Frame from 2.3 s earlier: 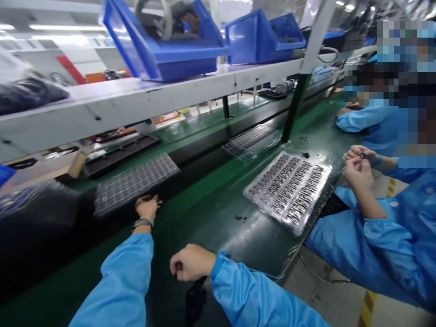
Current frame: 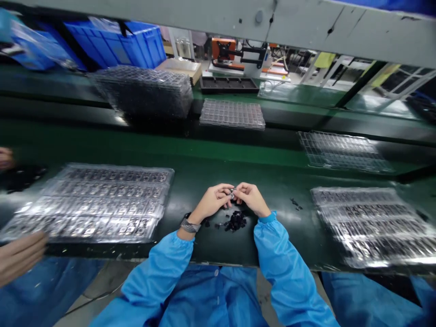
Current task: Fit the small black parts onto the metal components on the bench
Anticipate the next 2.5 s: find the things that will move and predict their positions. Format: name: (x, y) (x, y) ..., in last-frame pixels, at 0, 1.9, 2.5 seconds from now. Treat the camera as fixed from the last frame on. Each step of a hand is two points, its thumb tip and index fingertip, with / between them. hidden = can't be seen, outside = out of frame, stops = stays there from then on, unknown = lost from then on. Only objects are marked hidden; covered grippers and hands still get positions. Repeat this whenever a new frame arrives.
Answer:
clear plastic grid tray: (343, 152) (343, 152) (310, 152)
right hand: (234, 192)/(237, 195) (243, 178)/(243, 183) (264, 178)/(255, 181)

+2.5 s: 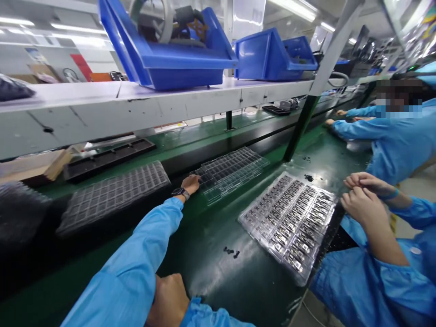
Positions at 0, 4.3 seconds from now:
clear plastic grid tray: (230, 174) (214, 180)
left hand: (197, 183)/(201, 181) (192, 188)/(187, 188)
right hand: (174, 263)/(173, 269) (162, 264)/(164, 267)

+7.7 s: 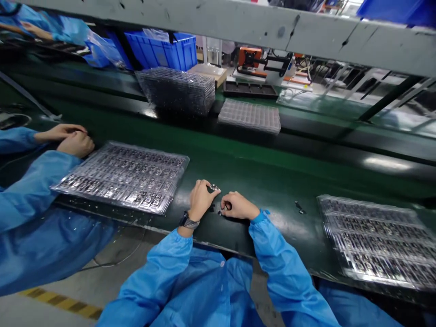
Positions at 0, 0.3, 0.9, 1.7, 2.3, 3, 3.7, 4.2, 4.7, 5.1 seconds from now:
small metal component: (214, 188) (216, 184) (225, 170) (221, 159) (229, 168) (236, 173) (240, 174) stops
left hand: (217, 190)/(211, 186) (218, 185)/(213, 181) (227, 169)/(226, 169) (227, 162)/(230, 159) (233, 167)/(234, 167) (239, 174)/(237, 177) (240, 174)/(241, 176) (239, 175)/(242, 175) (238, 178)/(240, 180) (240, 179)/(241, 181)
right hand: (223, 215)/(223, 210) (218, 216)/(219, 213) (235, 194)/(236, 193) (241, 172)/(242, 176) (243, 173)/(243, 175) (246, 174)/(250, 171) (244, 174)/(244, 175) stops

